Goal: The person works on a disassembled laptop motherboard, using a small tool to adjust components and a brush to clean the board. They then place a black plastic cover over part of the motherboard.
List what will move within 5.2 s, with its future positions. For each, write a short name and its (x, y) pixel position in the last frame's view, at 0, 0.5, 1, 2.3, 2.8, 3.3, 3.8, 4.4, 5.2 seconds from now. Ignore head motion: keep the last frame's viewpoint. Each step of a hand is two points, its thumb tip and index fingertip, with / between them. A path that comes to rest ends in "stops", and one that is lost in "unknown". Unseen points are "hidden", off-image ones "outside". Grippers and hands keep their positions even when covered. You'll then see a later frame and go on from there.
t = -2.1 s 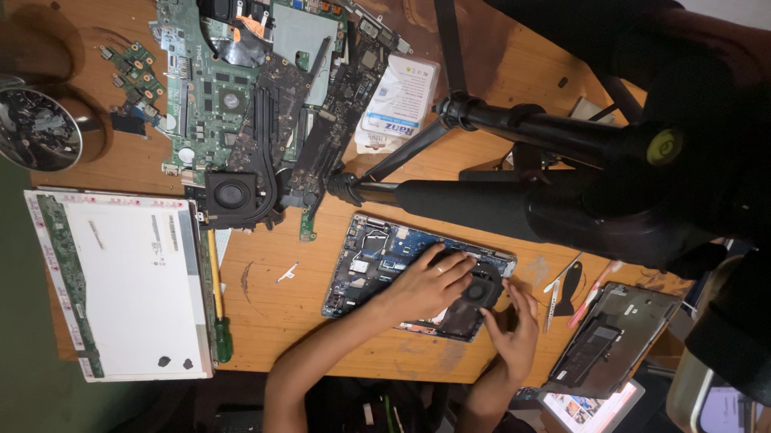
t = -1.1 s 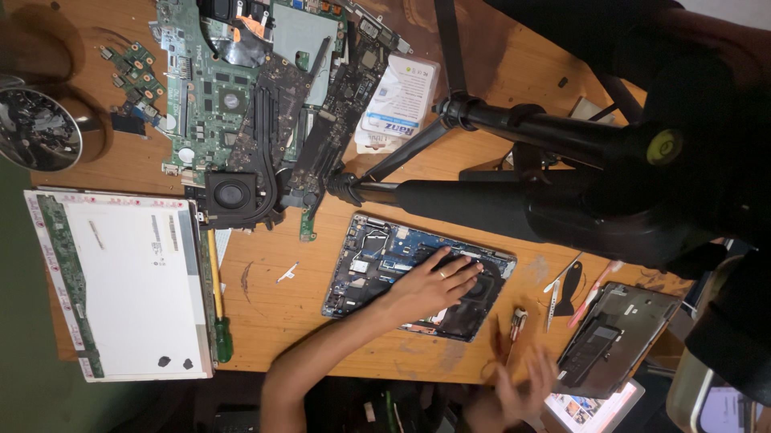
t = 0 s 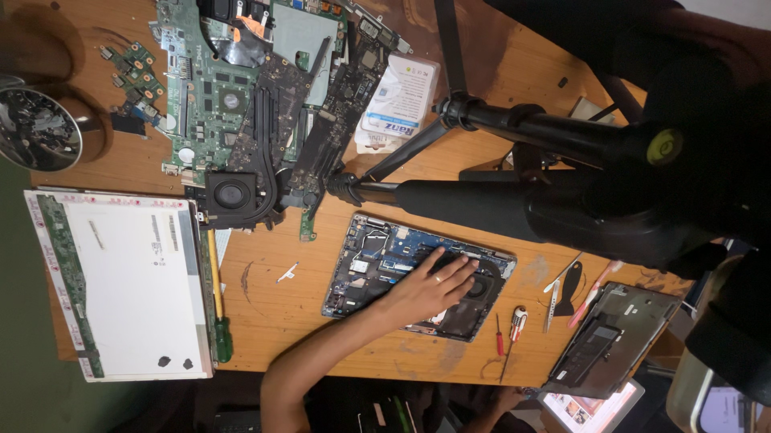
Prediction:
open laptop with blue motherboard: (417, 277) (417, 277) (417, 277) (401, 287) stops
screwdriver with black and white handle: (514, 332) (514, 332) (514, 332) (514, 332) (514, 332) (514, 332) (534, 336) (581, 413) (513, 410)
left hand: (453, 300)/(471, 281) (384, 338)/(387, 324) (372, 337)/(375, 322) (412, 350)/(422, 335) (428, 327)/(445, 306) (466, 345)/(478, 336) (523, 333)/(530, 323) (538, 328)/(537, 323) (482, 382)/(484, 382)
right hand: (499, 358)/(526, 355) (499, 356)/(522, 354) (501, 356)/(522, 354) (504, 358)/(517, 357) (508, 362)/(518, 361) (515, 371)/(524, 371) (527, 370)/(520, 368) (552, 396)/(535, 385) (535, 395)/(517, 388)

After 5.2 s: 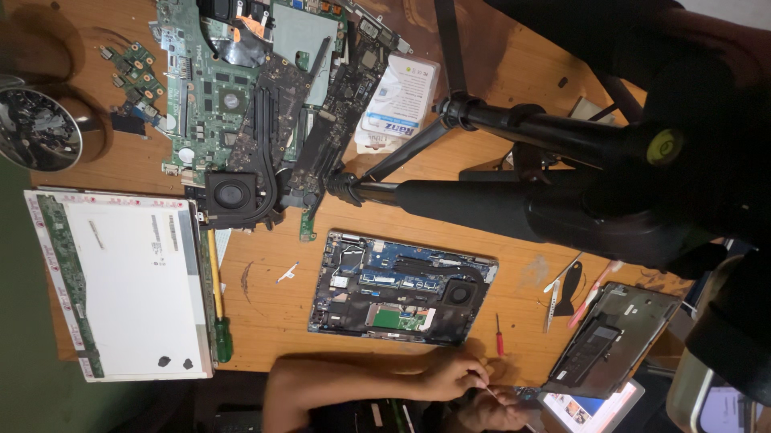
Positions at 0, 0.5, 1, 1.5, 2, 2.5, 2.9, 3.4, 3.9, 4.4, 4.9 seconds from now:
screwdriver with black and white handle: (512, 410) (520, 412) (556, 371) (541, 349) (529, 343) (524, 342) (521, 348) (522, 356) (521, 351) (521, 348) (525, 403)
left hand: (481, 382)/(483, 382) (481, 376)/(482, 374) (435, 316)/(447, 298) (434, 311)/(445, 295) (480, 290)/(482, 289) (478, 297)/(481, 295) (481, 302)/(483, 304) (481, 304)/(485, 305) (479, 304)/(483, 304) (481, 298)/(486, 302) (476, 312)/(488, 303)
right hand: (535, 395)/(516, 388) (515, 408)/(514, 395) (499, 319)/(500, 316) (484, 299)/(483, 295) (473, 291)/(484, 289) (490, 310)/(493, 312) (489, 320)/(502, 316) (505, 352)/(505, 346) (499, 341)/(503, 335) (494, 331)/(498, 321) (499, 363)/(503, 355)

